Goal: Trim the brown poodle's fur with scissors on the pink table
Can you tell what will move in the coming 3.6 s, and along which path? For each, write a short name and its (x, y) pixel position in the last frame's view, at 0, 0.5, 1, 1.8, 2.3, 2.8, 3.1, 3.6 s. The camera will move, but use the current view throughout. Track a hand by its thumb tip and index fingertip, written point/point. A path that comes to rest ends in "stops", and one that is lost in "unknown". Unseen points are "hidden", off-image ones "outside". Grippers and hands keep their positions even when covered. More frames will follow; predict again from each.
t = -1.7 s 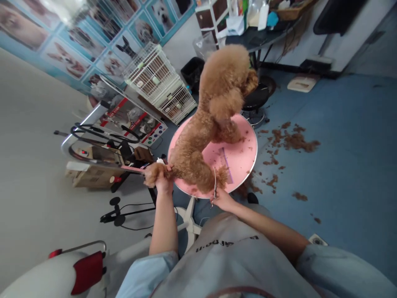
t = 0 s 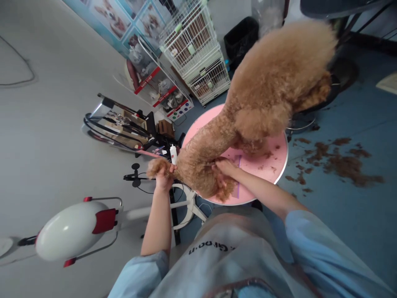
silver grooming scissors: hidden (216, 172) (205, 192) (203, 188) (205, 187) (206, 188) (207, 190) (217, 190)
right hand: (214, 165)/(214, 163) (219, 181)/(219, 177) (207, 201)/(209, 195) (201, 204)/(199, 200) (198, 206)/(198, 201) (199, 205)/(200, 200) (198, 206)/(201, 200) (212, 204)/(211, 197)

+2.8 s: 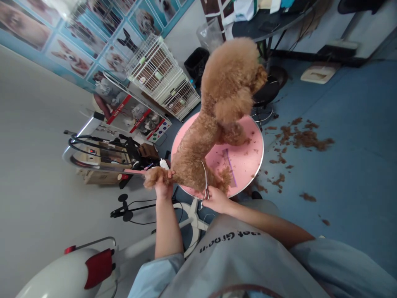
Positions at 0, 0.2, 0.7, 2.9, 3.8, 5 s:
silver grooming scissors: (206, 183) (207, 185) (216, 183) (239, 183) (219, 186) (222, 189)
purple grooming comb: (230, 167) (230, 167) (230, 167) (220, 182) (241, 167) (241, 167)
left hand: (162, 171)/(165, 175) (163, 171)/(165, 176) (163, 172)/(165, 174) (154, 173)/(161, 178) unknown
right hand: (204, 202)/(204, 197) (203, 203)/(204, 196) (215, 197)/(212, 192) (233, 192)/(235, 194) (224, 204)/(222, 198) (227, 206)/(224, 201)

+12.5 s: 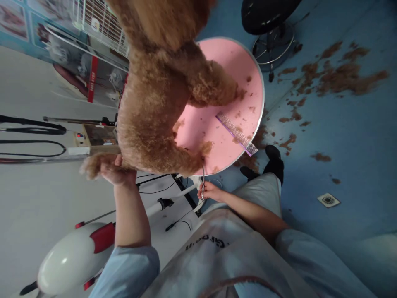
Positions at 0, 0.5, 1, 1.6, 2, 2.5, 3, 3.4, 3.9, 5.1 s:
silver grooming scissors: (203, 180) (207, 176) (210, 168) (209, 166) (200, 162) (203, 158) (203, 156) (205, 158) (209, 164) hidden
brown poodle: hidden (163, 94) (165, 106) (165, 108) (166, 107) (166, 109) (168, 109) (170, 108) (168, 101) (164, 92)
right hand: (199, 197)/(201, 189) (208, 193)/(207, 185) (214, 182)/(211, 177) (215, 176)/(211, 174) (209, 178)/(204, 173) (212, 169)/(210, 167) (214, 164)/(211, 165) (215, 168)/(211, 166) (216, 178)/(213, 175) (201, 153)/(198, 153)

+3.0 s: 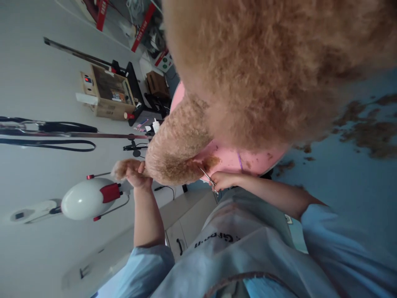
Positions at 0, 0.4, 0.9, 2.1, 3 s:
brown poodle: (194, 122) (196, 121) (197, 117) (197, 113) (199, 111)
right hand: (216, 192)/(213, 189) (215, 192)/(212, 187) (212, 195)/(210, 191) (208, 168)/(205, 165) (196, 155)/(193, 149)

